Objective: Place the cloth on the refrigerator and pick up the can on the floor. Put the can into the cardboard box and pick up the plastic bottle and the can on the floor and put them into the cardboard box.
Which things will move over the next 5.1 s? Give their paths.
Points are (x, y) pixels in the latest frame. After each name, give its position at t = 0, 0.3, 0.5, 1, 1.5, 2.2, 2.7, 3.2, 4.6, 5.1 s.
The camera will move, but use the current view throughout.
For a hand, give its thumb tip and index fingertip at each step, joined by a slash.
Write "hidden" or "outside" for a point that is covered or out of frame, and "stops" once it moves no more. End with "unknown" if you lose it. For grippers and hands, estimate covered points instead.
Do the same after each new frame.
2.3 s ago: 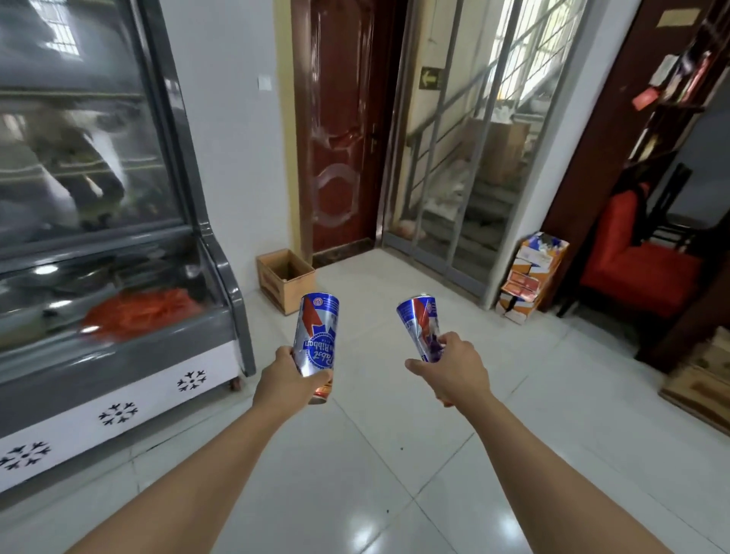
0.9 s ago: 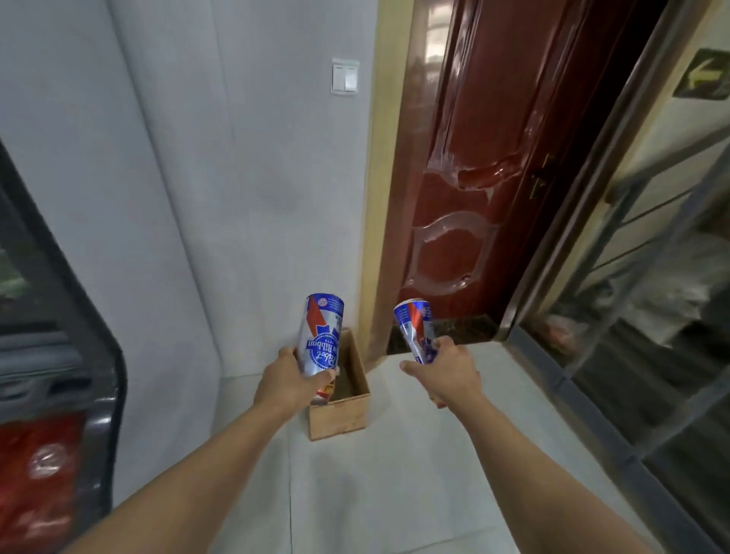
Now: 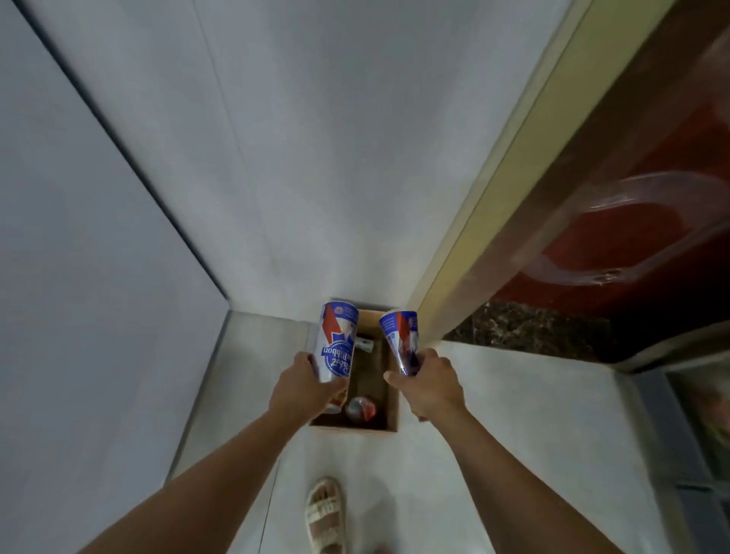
blue Pabst beer can: (335, 354) (346, 371) (345, 382) (342, 388) (338, 389) (338, 389) (338, 389) hidden hidden hidden
dented blue Pabst beer can: (405, 358) (389, 367) (382, 371) (368, 385) (363, 380) (363, 380) (363, 380) hidden hidden hidden
left hand: (347, 380)/(317, 364) (358, 379)/(335, 373) (358, 386)/(339, 382) (350, 392)/(332, 388) (352, 367)/(339, 365) (331, 276)/(305, 271) (250, 428)/(187, 404) unknown
right hand: (383, 370)/(413, 356) (372, 370)/(391, 370) (366, 372)/(381, 369) (356, 388)/(368, 389) (364, 376)/(376, 373) (395, 297)/(419, 276) (347, 380)/(366, 298) unknown

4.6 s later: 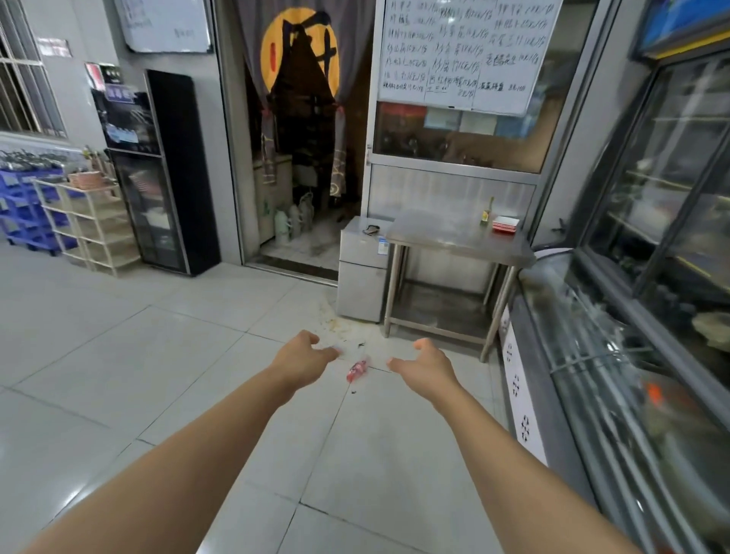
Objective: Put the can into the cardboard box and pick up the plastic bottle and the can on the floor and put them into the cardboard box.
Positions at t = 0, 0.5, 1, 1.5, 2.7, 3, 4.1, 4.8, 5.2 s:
white and green porridge can: (330, 352) (330, 352) (330, 352) (330, 352) (330, 352) (330, 352) (334, 351) (353, 279) (354, 248)
pink plastic bottle: (357, 370) (357, 370) (357, 370) (357, 370) (357, 370) (357, 370) (352, 353) (372, 289) (372, 262)
left hand: (337, 346)/(317, 339) (304, 260)/(295, 260) (323, 228)/(316, 230) (337, 226)/(333, 228) (352, 326)/(352, 326) (347, 342)/(348, 341) (335, 350)/(332, 345) (355, 278)/(352, 274) (355, 248)/(355, 244)
right hand: (386, 359)/(414, 340) (342, 271)/(363, 269) (348, 236)/(359, 238) (352, 230)/(365, 234) (353, 335)/(363, 340) (353, 357)/(365, 362) (346, 349)/(357, 352) (364, 284)/(376, 288) (364, 257)/(377, 261)

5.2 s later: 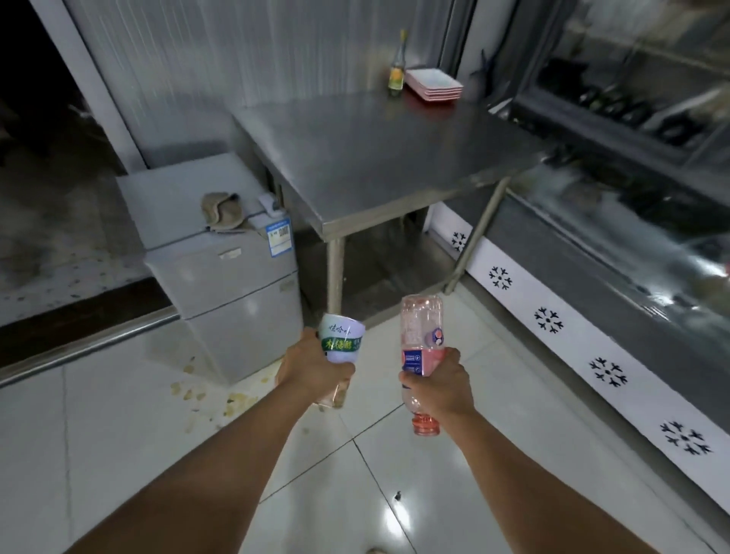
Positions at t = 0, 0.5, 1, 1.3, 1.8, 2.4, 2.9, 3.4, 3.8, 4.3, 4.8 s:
white and green porridge can: (336, 359) (535, 454) hidden hidden hidden hidden hidden hidden outside outside outside
pink plastic bottle: (422, 362) (683, 501) hidden hidden hidden hidden hidden hidden hidden outside outside
left hand: (353, 361)/(324, 341) (585, 491)/(526, 413) unknown
right hand: (400, 372)/(436, 352) (655, 527)/outside unknown

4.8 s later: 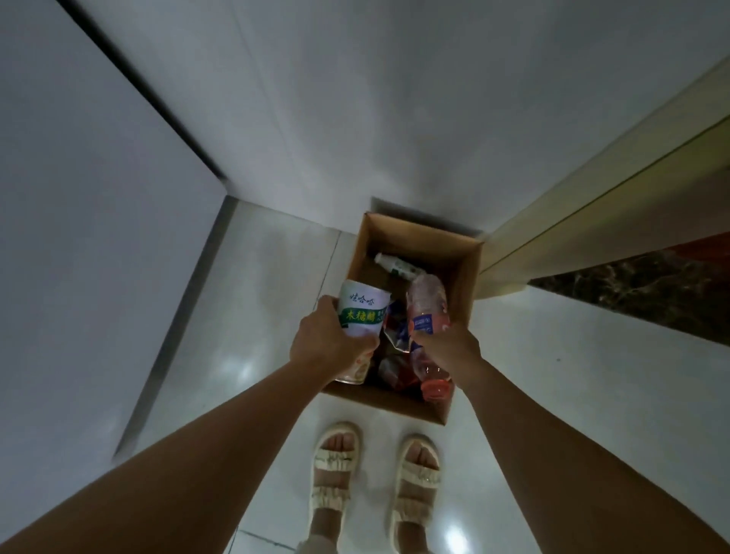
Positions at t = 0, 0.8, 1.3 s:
white and green porridge can: (358, 330) (385, 329) (385, 313)
pink plastic bottle: (429, 336) (416, 314) (419, 312)
left hand: (380, 335)/(344, 306) (400, 335)/(371, 316) (400, 339)/(376, 320)
right hand: (407, 331)/(444, 326) (421, 316)/(431, 310) (413, 324)/(426, 313)

